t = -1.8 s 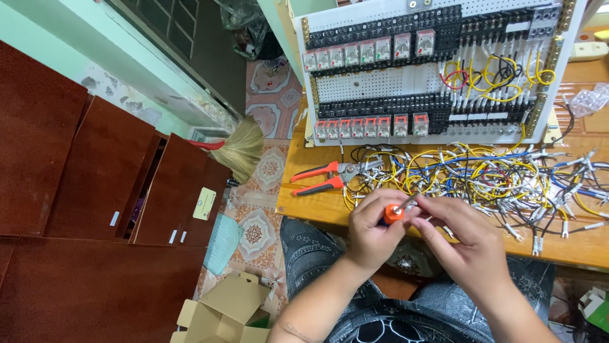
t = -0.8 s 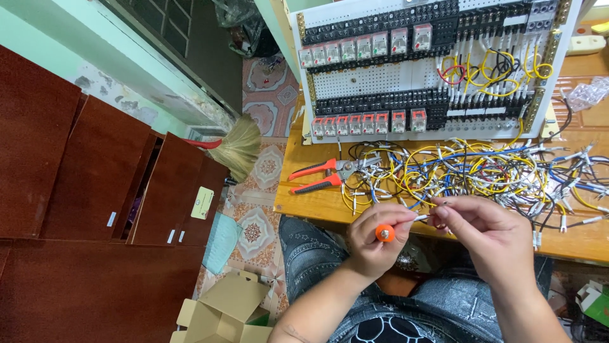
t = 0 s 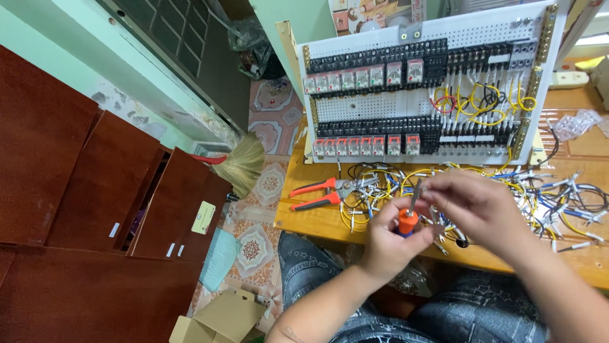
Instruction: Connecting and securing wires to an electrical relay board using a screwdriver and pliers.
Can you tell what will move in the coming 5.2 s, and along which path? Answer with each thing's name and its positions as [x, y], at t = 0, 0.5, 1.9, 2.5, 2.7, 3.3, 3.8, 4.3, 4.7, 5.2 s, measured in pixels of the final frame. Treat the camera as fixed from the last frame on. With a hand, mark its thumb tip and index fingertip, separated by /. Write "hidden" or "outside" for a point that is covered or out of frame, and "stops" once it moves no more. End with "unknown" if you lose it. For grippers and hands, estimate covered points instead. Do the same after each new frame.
orange and blue screwdriver: [406, 220] [406, 132] [364, 168] [327, 223] [332, 224] [338, 225] [352, 195] [410, 148] [431, 138] [441, 130]
short red wire with white ends: [423, 195] [428, 123] [432, 99] stops
left hand: [440, 230]/[425, 211] [433, 143]/[424, 114] [383, 169]/[386, 161] [340, 223]/[344, 219] [345, 225]/[349, 219] [351, 226]/[352, 212] [357, 212]/[348, 187] [409, 163]/[406, 162] [436, 153]/[437, 155] [440, 158]/[461, 128]
right hand: [430, 199]/[425, 188] [437, 130]/[433, 120] [434, 100]/[437, 98] [432, 100]/[432, 99] [431, 101]/[431, 100] stops

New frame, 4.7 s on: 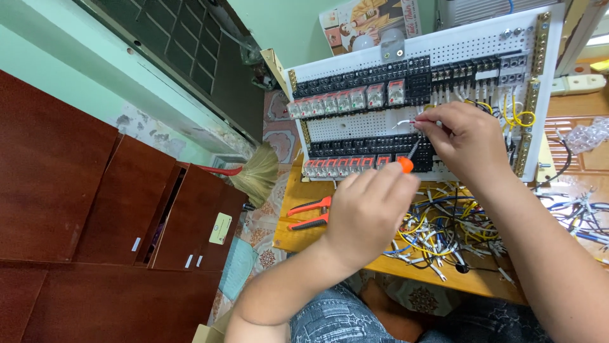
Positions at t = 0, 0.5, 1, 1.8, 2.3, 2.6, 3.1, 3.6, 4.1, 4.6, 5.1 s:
orange and blue screwdriver: [404, 166] [414, 157] [412, 163] [412, 163] [415, 163] [403, 166] [359, 236] [349, 245] [391, 173] [413, 163] [415, 166]
left hand: [410, 181]/[410, 184] [416, 185]/[432, 156] [439, 186]/[411, 172] [416, 199]/[428, 167] [420, 197]/[434, 166] [431, 192]/[410, 178] [352, 248]/[342, 243] [335, 256]/[328, 249] [399, 210]/[365, 198] [424, 195]/[417, 184] [428, 204]/[423, 197]

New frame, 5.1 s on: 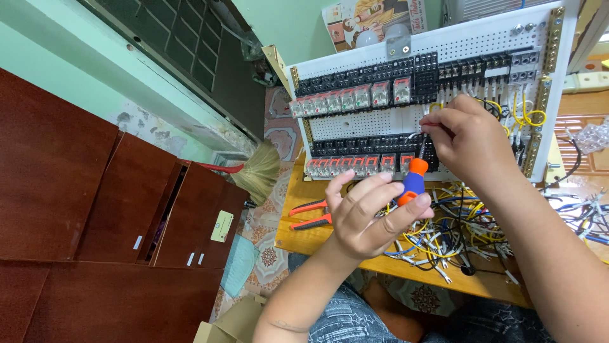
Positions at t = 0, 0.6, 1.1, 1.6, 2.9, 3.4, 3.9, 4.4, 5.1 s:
orange and blue screwdriver: [418, 168] [419, 169] [415, 169] [417, 165] [412, 164] [415, 163] [420, 156] [426, 168] [390, 125]
left hand: [431, 206]/[426, 200] [417, 216]/[423, 203] [414, 217]/[426, 207] [410, 215]/[421, 191] [403, 204]/[415, 198] [414, 197]/[414, 184] [400, 182]/[430, 169] [429, 204]/[451, 200] [386, 155]/[386, 140]

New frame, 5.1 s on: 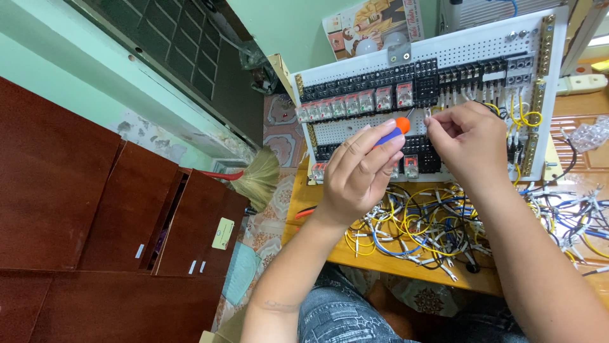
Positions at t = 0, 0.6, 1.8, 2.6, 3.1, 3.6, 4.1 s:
orange and blue screwdriver: [401, 126] [422, 123] hidden hidden [416, 119] [426, 112] [422, 108]
short red wire with white ends: [428, 117] [430, 120] [447, 133] hidden hidden hidden hidden
left hand: [397, 155]/[398, 140] [426, 150]/[429, 138] [431, 110]/[458, 87] [436, 106]/[471, 97] [411, 125]/[435, 115] [419, 122]/[451, 100] [452, 112]/[444, 97]
right hand: [432, 121]/[432, 126] [432, 122]/[433, 123] [429, 121]/[433, 132] [435, 108]/[442, 120] [434, 129]/[437, 132] [433, 111]/[445, 119] [427, 119]/[436, 127]

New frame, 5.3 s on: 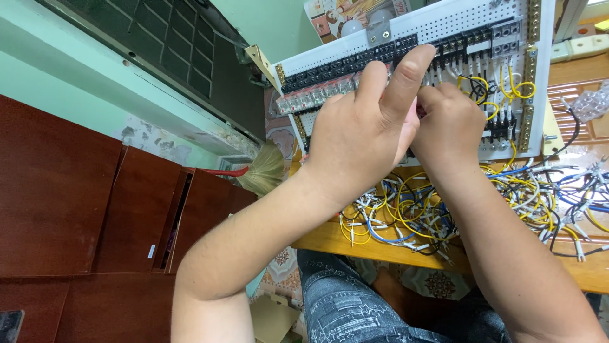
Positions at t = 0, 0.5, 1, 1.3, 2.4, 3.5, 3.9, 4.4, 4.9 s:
orange and blue screwdriver: hidden [383, 95] [386, 95] hidden hidden [391, 93] [398, 89] [386, 91] [396, 86]
left hand: [407, 105]/[427, 51] [413, 111]/[423, 52] [411, 110]/[427, 50] [414, 117]/[430, 56] [427, 103]/[392, 108] [403, 126]/[415, 88] [405, 112]/[418, 80] [409, 128]/[420, 67] [439, 121]/[433, 65]
right hand: [413, 106]/[423, 115] [413, 106]/[425, 120] [416, 105]/[432, 123] [414, 105]/[424, 120] [415, 104]/[423, 111] [413, 102]/[425, 115] [409, 94]/[420, 113] [424, 107]/[425, 104] [431, 101]/[431, 111]

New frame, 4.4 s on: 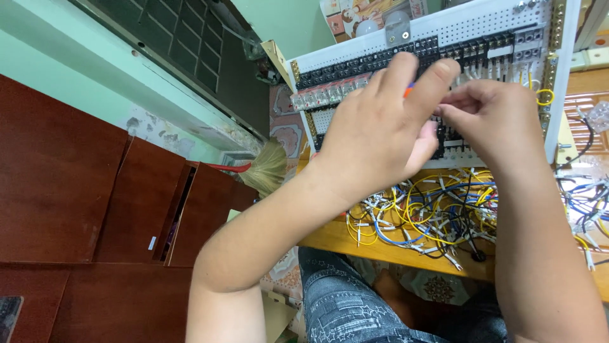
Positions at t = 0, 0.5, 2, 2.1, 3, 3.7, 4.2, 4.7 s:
orange and blue screwdriver: [408, 91] [419, 87] [416, 95] hidden hidden [415, 140] [418, 136] [427, 158]
left hand: [428, 130]/[447, 69] [460, 124]/[460, 67] [420, 114]/[440, 92] [429, 113]/[445, 101] [424, 142]/[425, 122] [420, 161]/[418, 151] [420, 153]/[418, 143] [436, 170]/[461, 159]
right hand: [441, 110]/[441, 107] [448, 104]/[447, 114] [440, 110]/[454, 117] [444, 107]/[455, 117] [436, 106]/[436, 95] [451, 111]/[439, 108] [450, 112]/[444, 107] [453, 115]/[444, 112]

